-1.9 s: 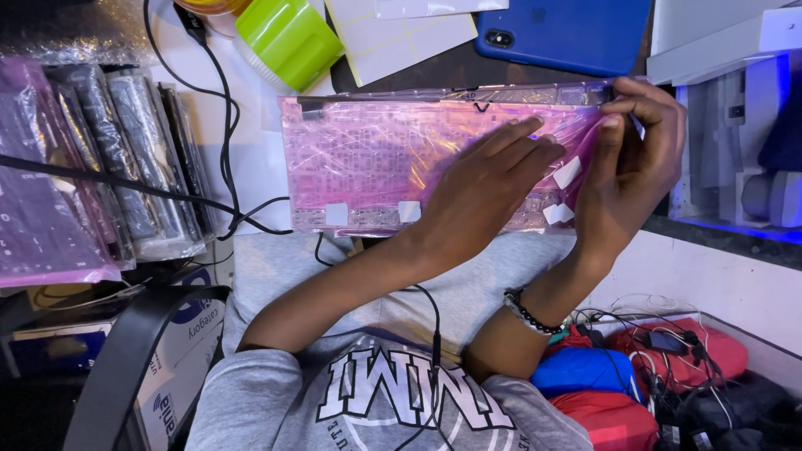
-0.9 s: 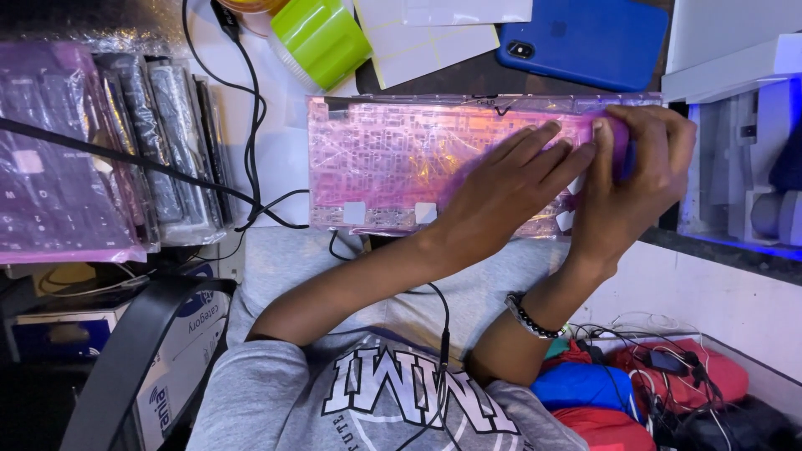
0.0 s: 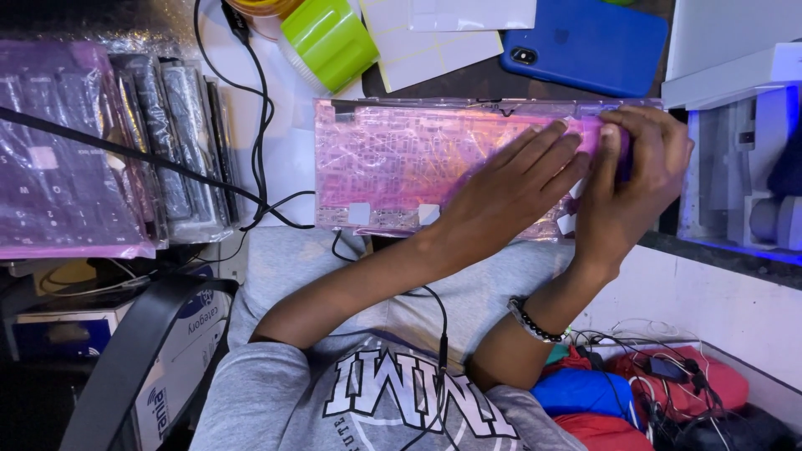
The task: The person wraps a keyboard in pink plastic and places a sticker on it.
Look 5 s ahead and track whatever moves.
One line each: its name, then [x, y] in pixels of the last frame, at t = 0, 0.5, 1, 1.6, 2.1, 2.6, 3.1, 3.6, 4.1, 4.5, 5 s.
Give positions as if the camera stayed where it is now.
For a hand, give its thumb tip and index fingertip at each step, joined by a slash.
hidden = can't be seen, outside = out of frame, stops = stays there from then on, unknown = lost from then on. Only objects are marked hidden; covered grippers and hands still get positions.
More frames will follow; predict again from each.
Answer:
white paper sheet: [472, 14] [472, 14] [472, 14] [490, 12] outside hidden hidden hidden hidden hidden hidden
left hand: [540, 179]/[580, 156] [366, 66]/[387, 54] [429, 73]/[417, 56] [437, 73]/[423, 55] [408, 34]/[425, 12] [427, 50]/[430, 54] [415, 45]/[440, 19] [422, 47]/[431, 55] [422, 52]/[438, 58] [412, 43]/[453, 13] [549, 100]/[561, 89]
right hand: [619, 118]/[607, 119] [658, 131]/[642, 115] [652, 130]/[635, 119] [647, 127]/[630, 120] [643, 129]/[626, 120] [641, 128]/[625, 120] [640, 130]/[622, 122] [637, 130]/[619, 122] [634, 129]/[617, 122] [632, 130]/[617, 123] [709, 158]/[702, 144]

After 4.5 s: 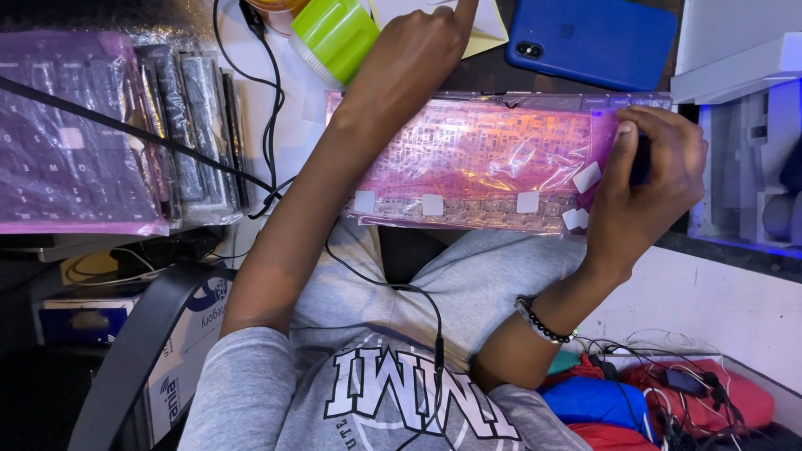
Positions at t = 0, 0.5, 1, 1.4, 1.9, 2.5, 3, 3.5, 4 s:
white rectangular sticker: hidden hidden [648, 198] [698, 190] [722, 175] [703, 159] [699, 153] [693, 148] [693, 147]
left hand: [422, 39]/[462, 9] [552, 89]/[563, 77] [615, 199]/[646, 206] [564, 266]/[592, 138] [518, 146]/[563, 131] [526, 161]/[577, 154] [620, 161]/[586, 150] [623, 135]/[597, 141] [622, 146]/[596, 117]
right hand: [637, 121]/[623, 115] [715, 148]/[709, 134] [649, 211]/[636, 196] [723, 178]/[735, 169] [748, 174]/[749, 168] [724, 163]/[733, 152] [719, 157]/[726, 146] [714, 150]/[720, 138] [718, 149]/[718, 139]

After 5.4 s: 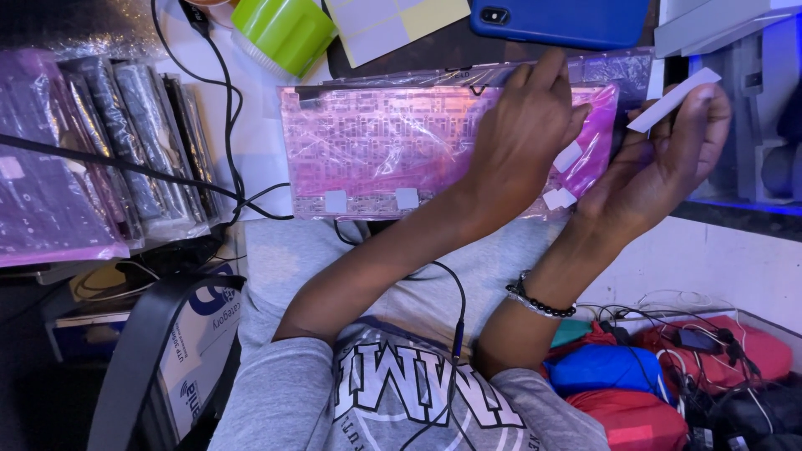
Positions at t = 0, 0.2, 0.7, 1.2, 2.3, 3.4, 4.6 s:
white rectangular sticker: [673, 100] [674, 100] [677, 108] [572, 139] [552, 139] hidden hidden
left hand: [587, 113]/[559, 80] [543, 116]/[587, 98] [562, 141]/[582, 120] [540, 166]/[558, 123] [530, 165]/[566, 103] [551, 154]/[577, 109] [568, 172]/[587, 123]
right hand: [705, 98]/[693, 100] [706, 101]/[701, 90] [705, 106]/[694, 98] [589, 120]/[597, 121] [563, 117]/[579, 118] [591, 127]/[583, 106] [638, 96]/[633, 91]

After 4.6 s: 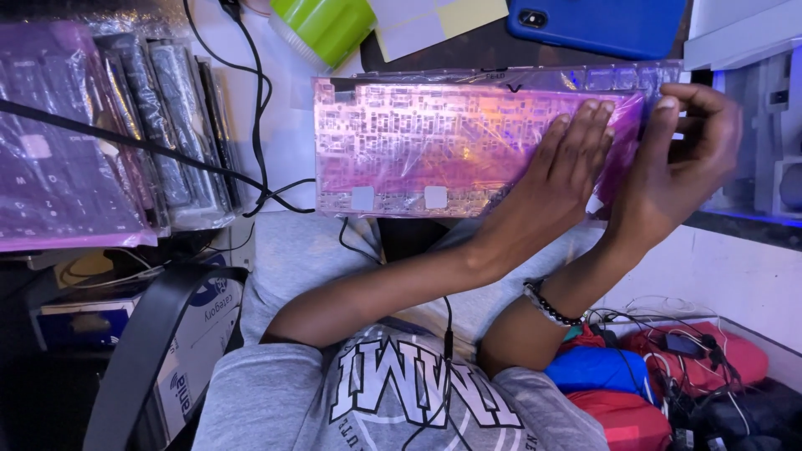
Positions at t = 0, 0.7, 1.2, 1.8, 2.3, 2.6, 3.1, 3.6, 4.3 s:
keyboard in pink plastic sealed with white stickers: [476, 152] [479, 152] [477, 154] [485, 150] [473, 175] [522, 164] [620, 143] [533, 141] [535, 144]
white rectangular sticker: hidden [598, 136] [598, 136] [598, 136] [598, 153] hidden hidden hidden hidden
left hand: [592, 172]/[615, 124] [566, 223]/[586, 182] [565, 201]/[581, 161] [379, 199]/[409, 139] [349, 248]/[321, 231] [399, 253]/[382, 184] [397, 196]/[368, 123] [394, 204]/[358, 129] [387, 215]/[353, 141]
right hand: [677, 99]/[669, 94] [669, 99]/[675, 93] [581, 101]/[626, 97] [521, 149]/[591, 71] [421, 189]/[409, 139] unknown

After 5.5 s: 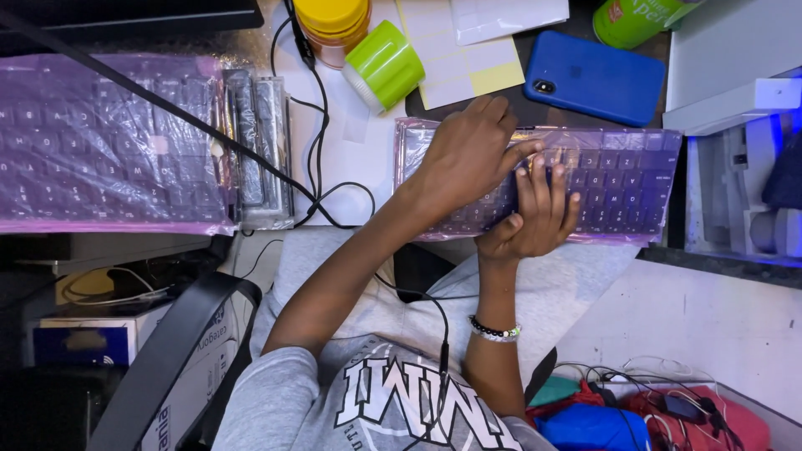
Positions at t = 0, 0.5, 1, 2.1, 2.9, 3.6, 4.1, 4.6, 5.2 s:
keyboard in pink plastic sealed with white stickers: [536, 182] [533, 184] [539, 215] stops
keyboard in loose pink bag with recycling symbol: [100, 144] [100, 144] [100, 144] [41, 74] outside [150, 78] [268, 114] [564, 256] [509, 298]
left hand: [536, 149]/[505, 132] [535, 153]/[531, 130] [360, 330]/[366, 313] outside outside unknown
right hand: [517, 222]/[519, 171] [515, 226]/[517, 180] [513, 260]/[510, 215] [549, 333]/[538, 284] [525, 305]/[516, 264] [364, 420]/[356, 389] outside/[393, 448] [746, 445]/[711, 398] [648, 340]/[645, 339]

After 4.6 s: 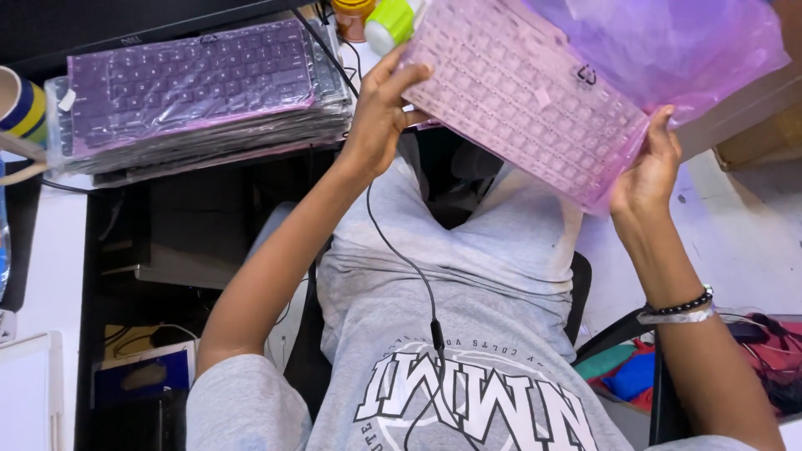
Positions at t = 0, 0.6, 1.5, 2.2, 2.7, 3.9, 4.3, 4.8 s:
keyboard in loose pink bag with recycling symbol: [526, 100] [509, 196] [503, 183] [528, 182] [488, 199] [473, 176] [456, 179] [451, 188]
left hand: [428, 71]/[432, 45] [445, 172]/[446, 162] [423, 151]/[436, 179] [482, 164]/[465, 127] [459, 170]/[466, 172] [439, 115]/[450, 138] [435, 109]/[449, 123] [471, 123]/[457, 131]
right hand: [666, 107]/[647, 117] [607, 137]/[607, 143] [610, 141]/[603, 151] [632, 156]/[617, 159] [524, 168]/[513, 157] [540, 143]/[541, 119] [537, 110]/[537, 107] [526, 123]/[520, 103]

